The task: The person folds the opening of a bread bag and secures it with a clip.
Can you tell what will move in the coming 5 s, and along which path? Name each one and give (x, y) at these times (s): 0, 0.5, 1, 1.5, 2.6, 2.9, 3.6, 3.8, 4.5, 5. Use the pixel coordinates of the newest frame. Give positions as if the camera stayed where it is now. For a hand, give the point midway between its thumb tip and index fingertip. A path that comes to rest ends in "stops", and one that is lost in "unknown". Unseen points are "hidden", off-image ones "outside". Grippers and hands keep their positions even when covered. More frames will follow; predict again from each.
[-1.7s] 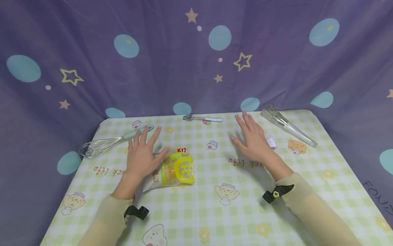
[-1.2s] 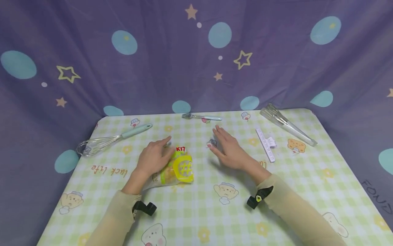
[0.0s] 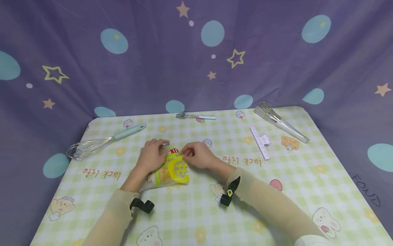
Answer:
left hand: (163, 147) (162, 149) (164, 150) (164, 151) (169, 155) (161, 151) (154, 149) stops
right hand: (178, 156) (178, 157) (178, 157) (178, 155) (177, 158) (177, 158) (177, 158) (178, 158) (205, 136) (245, 123)

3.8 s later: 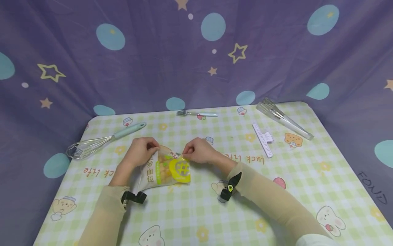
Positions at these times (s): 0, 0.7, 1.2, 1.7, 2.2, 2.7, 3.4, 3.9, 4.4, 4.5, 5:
pale purple bag clip: (263, 140) (263, 140) (263, 140) (263, 140) (262, 141) (266, 139) (256, 132) (243, 133) (221, 136) (217, 137) (207, 144)
right hand: (179, 157) (206, 135) (247, 120) (266, 131) (265, 140) (265, 137) (255, 126) (239, 127) (220, 130) (216, 132) (205, 138)

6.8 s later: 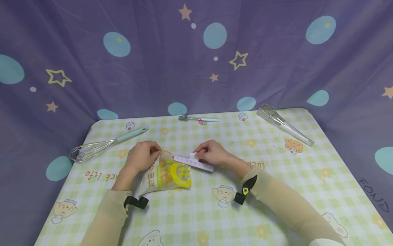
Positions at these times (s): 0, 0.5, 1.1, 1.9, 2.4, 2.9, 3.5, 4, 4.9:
pale purple bag clip: (193, 162) (192, 163) (192, 163) (193, 164) (191, 165) (188, 165) (187, 164) (185, 164) (184, 163)
left hand: (156, 152) (156, 153) (156, 152) (159, 166) (159, 170) stops
right hand: (190, 155) (189, 157) (188, 157) (189, 158) (187, 160) (185, 159) (183, 159) (182, 158) (180, 157)

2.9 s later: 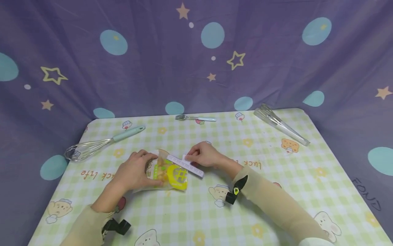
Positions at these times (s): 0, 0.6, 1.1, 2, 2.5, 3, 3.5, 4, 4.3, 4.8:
pale purple bag clip: (185, 165) (184, 164) (183, 164) (181, 162) (180, 162) (179, 161) (177, 161) (176, 160) stops
right hand: (182, 159) (180, 158) (179, 158) (177, 157) (176, 156) (175, 156) (174, 155) (172, 154) (171, 153) (169, 152)

